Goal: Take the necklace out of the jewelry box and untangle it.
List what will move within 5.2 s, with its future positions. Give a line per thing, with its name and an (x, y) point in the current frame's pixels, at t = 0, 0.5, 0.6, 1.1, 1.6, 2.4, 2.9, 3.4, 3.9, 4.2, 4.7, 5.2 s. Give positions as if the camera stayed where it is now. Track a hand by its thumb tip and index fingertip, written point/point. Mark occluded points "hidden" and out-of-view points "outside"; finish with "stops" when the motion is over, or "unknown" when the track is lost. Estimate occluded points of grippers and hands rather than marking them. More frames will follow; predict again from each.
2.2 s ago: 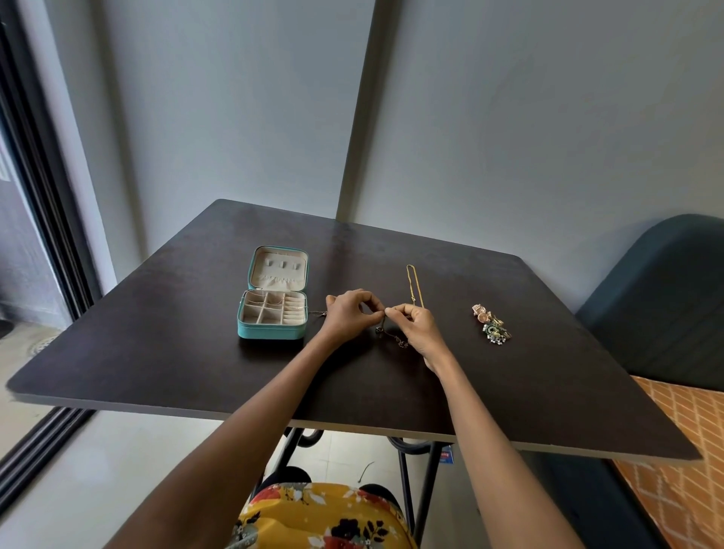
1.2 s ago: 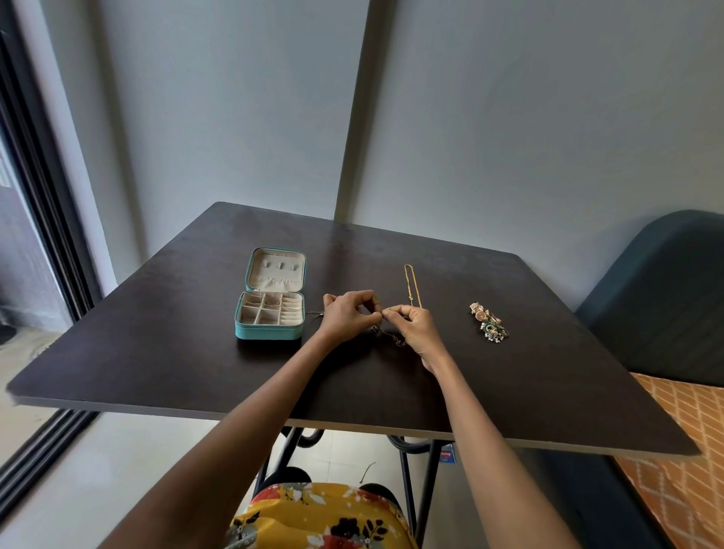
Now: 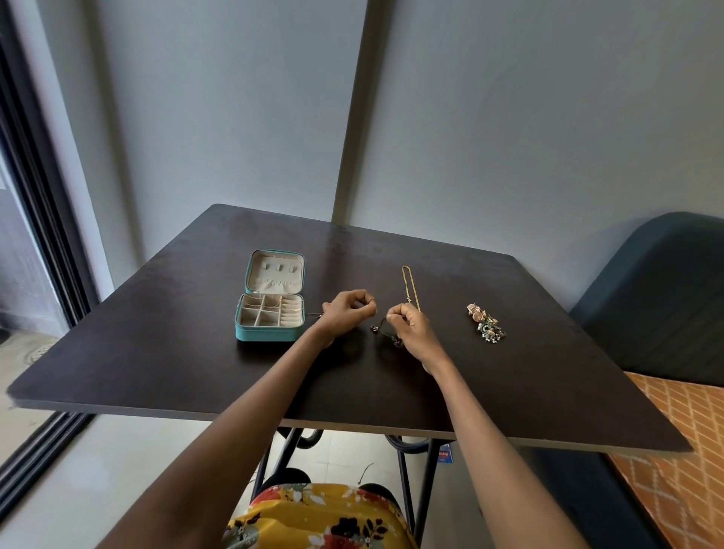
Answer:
thin chain necklace with small charms: (381, 326) (382, 329) (382, 329) (378, 328) (380, 329) (379, 329) (379, 327) (375, 322) (375, 324) (373, 323) (370, 321) (367, 319)
left hand: (376, 308)/(374, 314) (385, 315)/(382, 320) (384, 314)/(382, 320) (378, 315)/(373, 318) (382, 312)/(379, 318) (380, 311)/(376, 318) (375, 308)/(374, 321) (381, 307)/(378, 323) (378, 308)/(376, 324) (373, 305)/(374, 322) (367, 297)/(371, 315) (360, 282)/(352, 301)

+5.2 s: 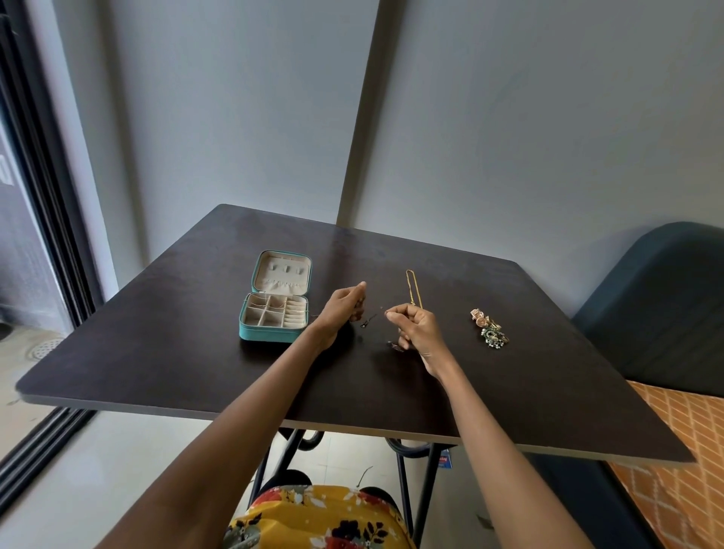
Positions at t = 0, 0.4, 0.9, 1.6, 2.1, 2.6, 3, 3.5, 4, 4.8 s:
thin chain necklace with small charms: (372, 321) (378, 330) (379, 329) (379, 335) stops
left hand: (365, 285)/(358, 304) (369, 287)/(353, 305) (385, 311)/(384, 315) (382, 319)/(381, 322) (383, 317)/(381, 320) (389, 320)/(385, 318) (383, 315)/(381, 318) (382, 313)/(382, 316) (380, 320)/(381, 326) (381, 321)/(381, 326)
right hand: (389, 315)/(388, 318) (402, 311)/(399, 312) (403, 312)/(403, 313) (385, 319)/(388, 320) (385, 317)/(386, 317) (387, 318)/(389, 318) (385, 315)/(386, 316) (390, 318)/(390, 319) (388, 332)/(390, 335) (387, 323)/(386, 326)

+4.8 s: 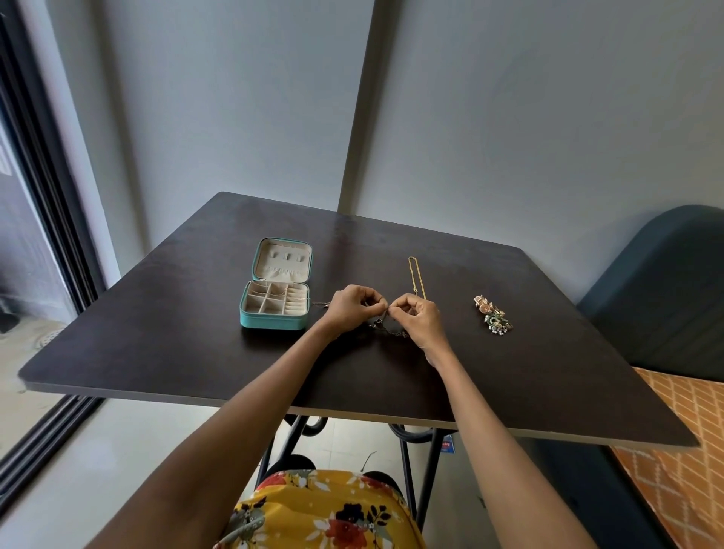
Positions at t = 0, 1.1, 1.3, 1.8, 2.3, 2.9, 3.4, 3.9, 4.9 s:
thin chain necklace with small charms: (381, 323) (383, 322) (384, 322) (380, 321) (382, 317) (391, 266) stops
left hand: (382, 308)/(383, 313) (384, 304)/(382, 310) (384, 306)/(382, 311) (383, 300)/(383, 306) (392, 289)/(389, 293) (399, 232)/(394, 242) (403, 227)/(397, 230) (399, 230)/(402, 230) (399, 239)/(399, 248)
right hand: (389, 309)/(388, 312) (389, 306)/(388, 310) (389, 304)/(390, 313) (390, 306)/(389, 310) (391, 291)/(393, 300) (406, 236)/(401, 236) (404, 237)/(402, 240) (407, 233)/(406, 234) (402, 243)/(403, 247)

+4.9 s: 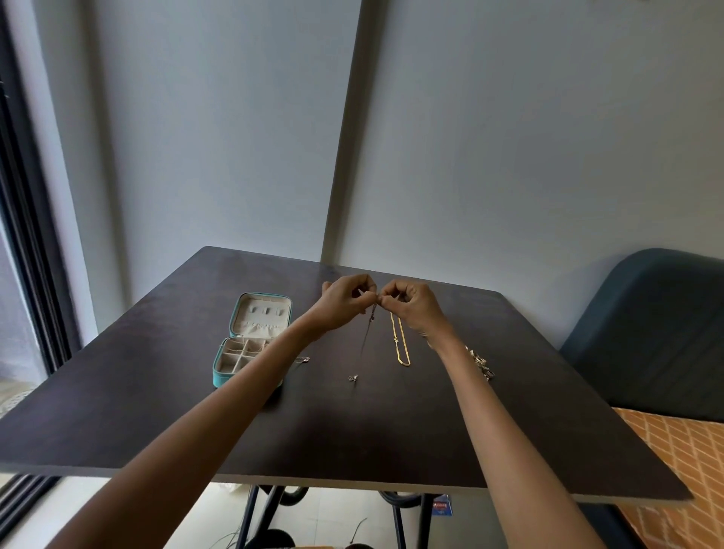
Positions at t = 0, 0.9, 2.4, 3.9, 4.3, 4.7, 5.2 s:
thin chain necklace with small charms: (369, 324) (369, 333) (364, 342) (366, 338) (372, 345) (367, 332) (371, 334)
left hand: (373, 293)/(373, 302) (380, 307)/(380, 311) (375, 328)/(377, 330) (370, 315)/(372, 330) (381, 321)/(375, 333) (368, 311)/(373, 323) (377, 309)/(379, 322)
right hand: (377, 297)/(378, 301) (377, 304)/(378, 306) (377, 321)/(377, 324) (372, 317)/(377, 319) (380, 325)/(383, 333) (380, 313)/(377, 319) (377, 319)/(375, 320)

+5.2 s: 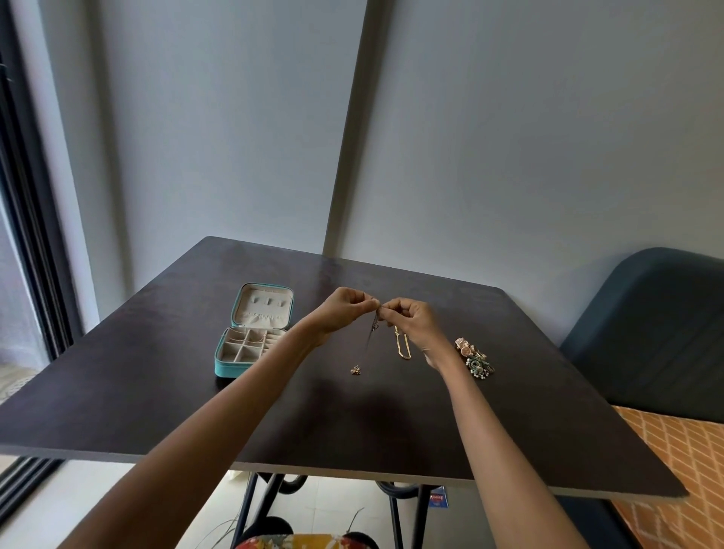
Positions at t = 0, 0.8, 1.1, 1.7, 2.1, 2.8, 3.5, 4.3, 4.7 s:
thin chain necklace with small charms: (372, 326) (371, 344) (373, 346) (375, 348) (375, 345) (396, 351) (387, 351) (385, 354) (381, 345)
left hand: (379, 301)/(381, 315) (374, 328)/(374, 330) (374, 334)/(376, 322) (369, 333)/(370, 325) (367, 327)/(365, 317) (384, 338)/(389, 335) (374, 323)/(379, 329) (367, 307)/(361, 320) (375, 314)/(364, 332)
right hand: (379, 312)/(377, 313) (376, 330)/(377, 335) (383, 332)/(382, 337) (384, 330)/(385, 332) (387, 326)/(390, 322) (401, 328)/(406, 322) (383, 326)/(380, 327) (384, 327)/(386, 332) (394, 333)/(397, 338)

